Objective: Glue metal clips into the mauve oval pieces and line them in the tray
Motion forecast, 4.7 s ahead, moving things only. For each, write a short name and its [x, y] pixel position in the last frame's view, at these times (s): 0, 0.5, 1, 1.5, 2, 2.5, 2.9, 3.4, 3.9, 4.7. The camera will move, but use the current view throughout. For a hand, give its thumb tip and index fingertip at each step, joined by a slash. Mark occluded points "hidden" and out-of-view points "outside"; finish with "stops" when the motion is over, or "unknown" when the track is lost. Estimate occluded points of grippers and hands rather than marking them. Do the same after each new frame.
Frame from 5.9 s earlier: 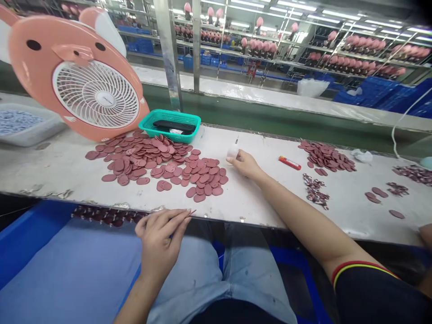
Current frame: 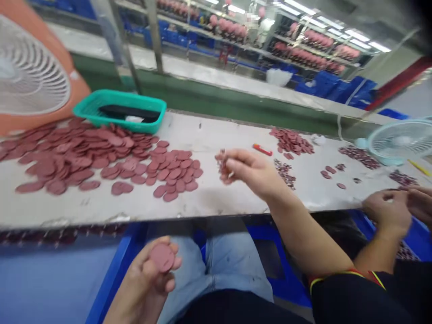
mauve oval piece: hidden [169, 291] [169, 287] [168, 285] [165, 289] [156, 312] [152, 316] [161, 285] [155, 285] [142, 295]
small metal clip: [225, 167] [179, 280] [178, 283] [176, 284] [173, 289] outside outside [169, 285] [159, 286] [149, 294]
right hand: [223, 157]/[216, 157] [183, 295]/[174, 286] [180, 296]/[168, 302] [178, 294]/[170, 301] [179, 293]/[170, 301] outside outside [175, 313]/[155, 277] [163, 306]/[150, 284] [153, 308]/[142, 288]

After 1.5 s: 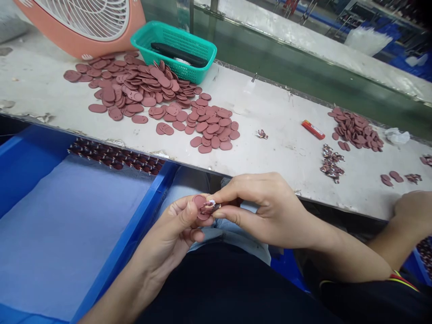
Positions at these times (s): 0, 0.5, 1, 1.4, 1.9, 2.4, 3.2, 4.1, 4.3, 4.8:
mauve oval piece: [201, 207] [199, 208] [195, 218] [193, 218] [195, 205] [189, 204] [179, 206] [139, 181] [114, 177] hidden
small metal clip: [210, 207] [207, 210] [208, 237] [207, 243] [202, 208] [195, 205] [186, 207] [127, 188] [104, 181] hidden
left hand: [198, 202]/[206, 204] [201, 206]/[205, 207] [198, 223]/[205, 211] [196, 232]/[202, 211] [192, 200]/[200, 203] [184, 200]/[193, 202] [173, 203]/[183, 210] [135, 186]/[132, 191] [114, 178]/[111, 181] [119, 173]/[113, 173]
right hand: [213, 214]/[208, 215] [213, 213]/[206, 216] [218, 235]/[204, 228] [222, 236]/[204, 229] [210, 225]/[198, 192] [199, 218]/[190, 198] [190, 216]/[182, 199] [149, 207]/[144, 199] [171, 207]/[166, 203] [193, 198]/[188, 194]

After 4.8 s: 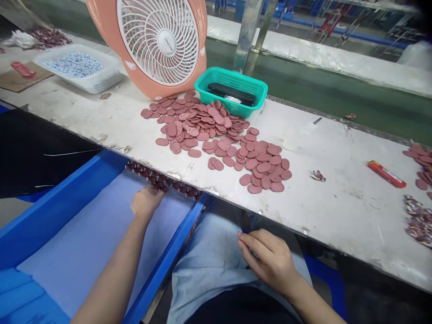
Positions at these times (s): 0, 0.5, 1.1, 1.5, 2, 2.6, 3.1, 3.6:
left hand: [162, 190]/[157, 189] [164, 189]/[158, 189] [153, 182]/[151, 183] [161, 179]/[155, 177] [169, 177]/[164, 173] [169, 178]/[164, 173] [176, 184]/[170, 182] [173, 187]/[167, 184]
right hand: [242, 242]/[238, 237] [243, 241]/[240, 237] [260, 239]/[257, 236] [264, 242]/[261, 239] [278, 239]/[274, 234] [282, 238]/[278, 232] [280, 238]/[277, 234] [279, 238]/[276, 234]

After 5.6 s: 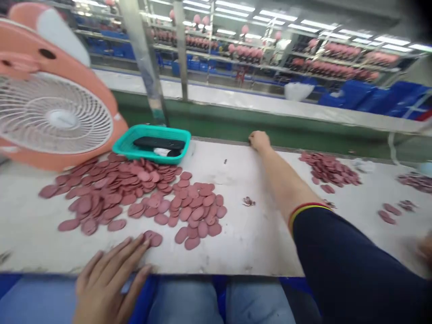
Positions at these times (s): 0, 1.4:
right hand: [245, 137]/[248, 133] outside

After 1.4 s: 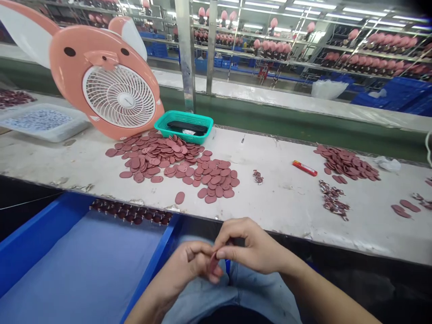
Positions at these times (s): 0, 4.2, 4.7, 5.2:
translucent glue bottle: [239, 153] [290, 182] [284, 180] [284, 180]
mauve oval piece: [213, 263] hidden hidden [195, 246]
right hand: [212, 257]/[213, 259] [295, 189]/[287, 172] [295, 180]/[299, 176] [256, 183]/[256, 179]

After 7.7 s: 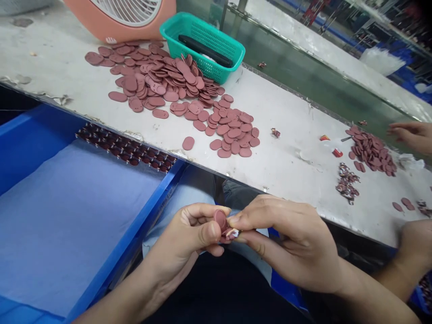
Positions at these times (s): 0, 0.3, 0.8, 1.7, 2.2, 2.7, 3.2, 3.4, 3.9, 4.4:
mauve oval piece: [220, 221] [217, 218] [216, 217] [207, 221] [206, 215] [211, 185] [156, 172] [136, 168] hidden hidden
small metal clip: [232, 234] [225, 227] [225, 228] [216, 232] [212, 221] [208, 195] [143, 175] [125, 169] hidden hidden
left hand: [223, 223]/[227, 216] [220, 216]/[225, 213] [220, 214]/[224, 211] [210, 218]/[213, 216] [202, 214]/[208, 215] [186, 198]/[187, 195] [153, 175]/[151, 176] [139, 167]/[134, 169] [140, 165]/[133, 167] [133, 159]/[127, 162]
right hand: [239, 234]/[233, 234] [234, 229]/[226, 228] [232, 227]/[225, 225] [220, 233]/[217, 227] [221, 225]/[210, 208] [214, 200]/[213, 193] [186, 218]/[181, 210] [204, 215]/[198, 211] [210, 211]/[206, 206] [242, 202]/[237, 195]

